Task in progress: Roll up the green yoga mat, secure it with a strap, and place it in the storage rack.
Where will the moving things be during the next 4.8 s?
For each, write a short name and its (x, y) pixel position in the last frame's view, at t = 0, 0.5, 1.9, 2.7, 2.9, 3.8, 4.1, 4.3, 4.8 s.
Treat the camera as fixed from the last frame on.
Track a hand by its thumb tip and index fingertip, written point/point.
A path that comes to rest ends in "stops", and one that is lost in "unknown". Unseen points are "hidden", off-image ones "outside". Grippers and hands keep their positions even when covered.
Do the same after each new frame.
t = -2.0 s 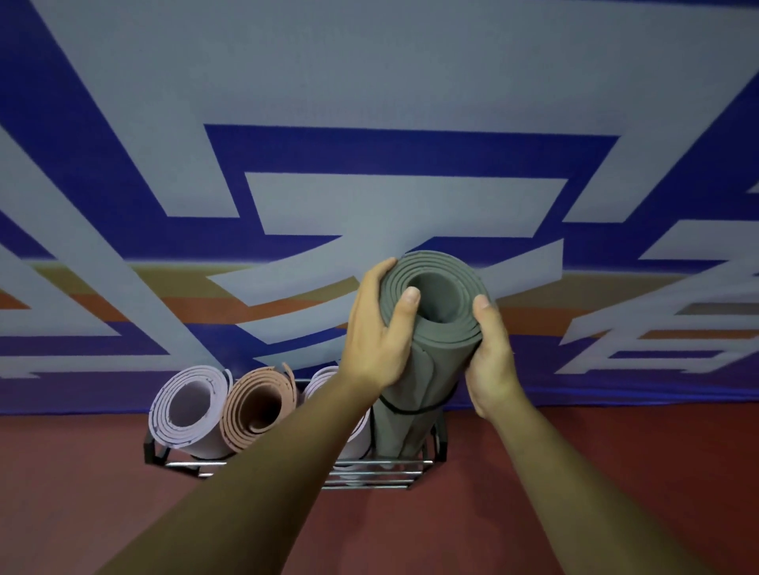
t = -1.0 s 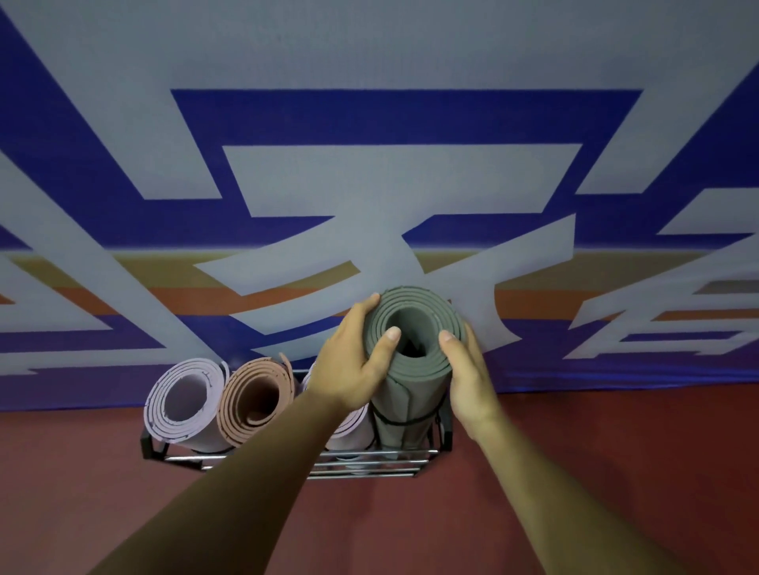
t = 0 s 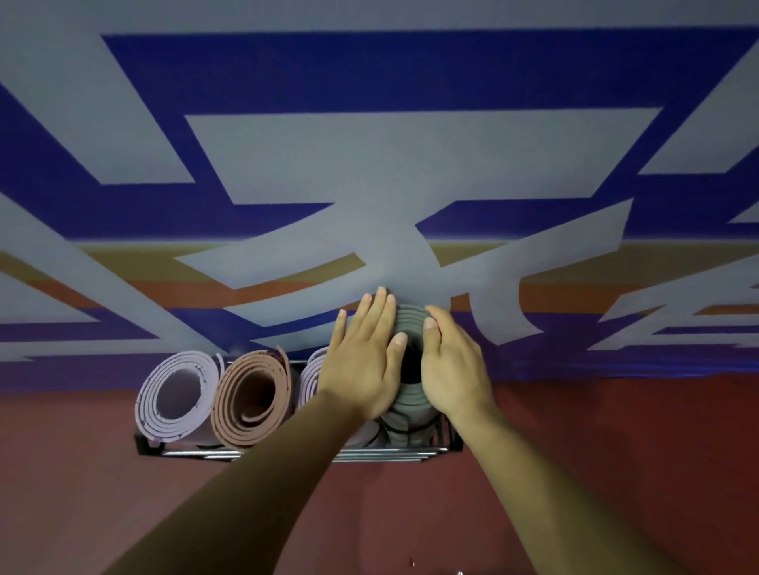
rolled green yoga mat: (410, 375) (427, 370) (416, 379) (404, 385) (405, 378) (405, 388) stops
left hand: (398, 334)/(391, 294) (406, 316)/(407, 311) (406, 362)/(392, 332) (387, 376)/(386, 349) (385, 375)/(384, 349) (367, 380)/(362, 355) (365, 373)/(361, 348) (364, 371)/(357, 348) (227, 401)/(225, 374)
right hand: (433, 318)/(427, 306) (439, 312)/(441, 329) (424, 355)/(439, 337) (402, 375)/(417, 345) (398, 377)/(413, 345) (399, 389)/(416, 357) (394, 383)/(411, 351) (394, 374)/(411, 344) (266, 404)/(275, 369)

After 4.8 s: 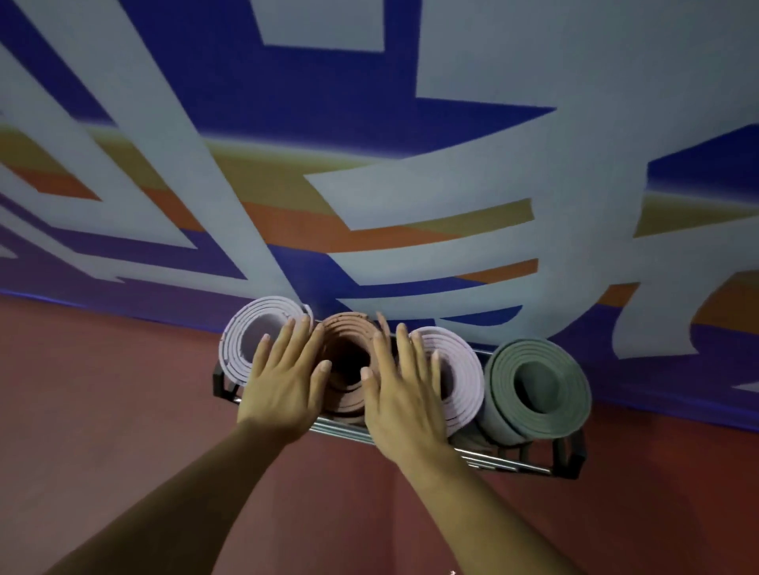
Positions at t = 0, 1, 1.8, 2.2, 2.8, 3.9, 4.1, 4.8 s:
left hand: (323, 357)/(319, 328) (331, 337)/(333, 311) (303, 335)/(313, 301) (301, 330)/(313, 298) (308, 337)/(317, 303) (390, 349)/(403, 319) (380, 354)/(390, 324) (381, 346)/(383, 312)
right hand: (367, 369)/(377, 332) (367, 344)/(389, 307) (323, 347)/(351, 315) (326, 336)/(354, 304) (328, 337)/(349, 302) (427, 365)/(444, 340) (421, 370)/(442, 338) (428, 359)/(443, 324)

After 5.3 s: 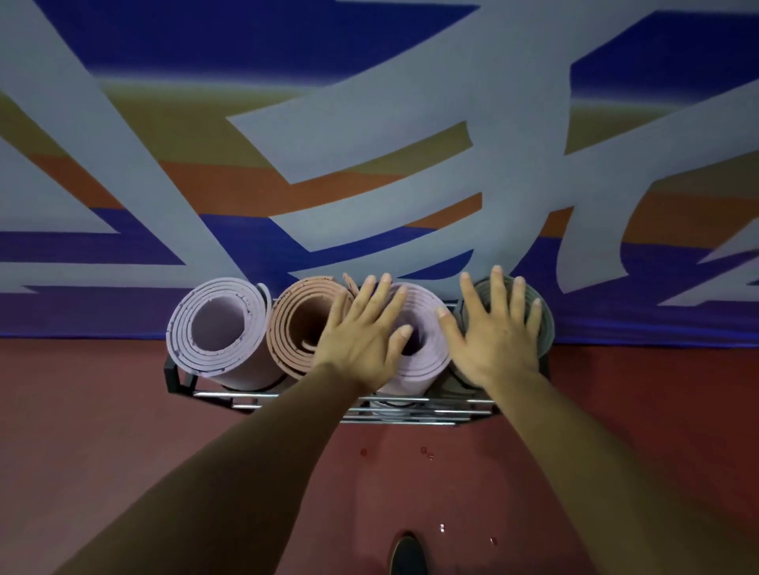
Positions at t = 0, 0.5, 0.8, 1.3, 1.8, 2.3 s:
left hand: (406, 325)/(402, 283) (446, 315)/(445, 281) (484, 312)/(482, 276) (480, 307)/(468, 270) (458, 318)/(434, 292) (409, 323)/(373, 291)
right hand: (444, 308)/(467, 274) (461, 318)/(469, 285) (507, 307)/(512, 277) (487, 310)/(497, 283) (491, 310)/(507, 278) (451, 328)/(474, 295)

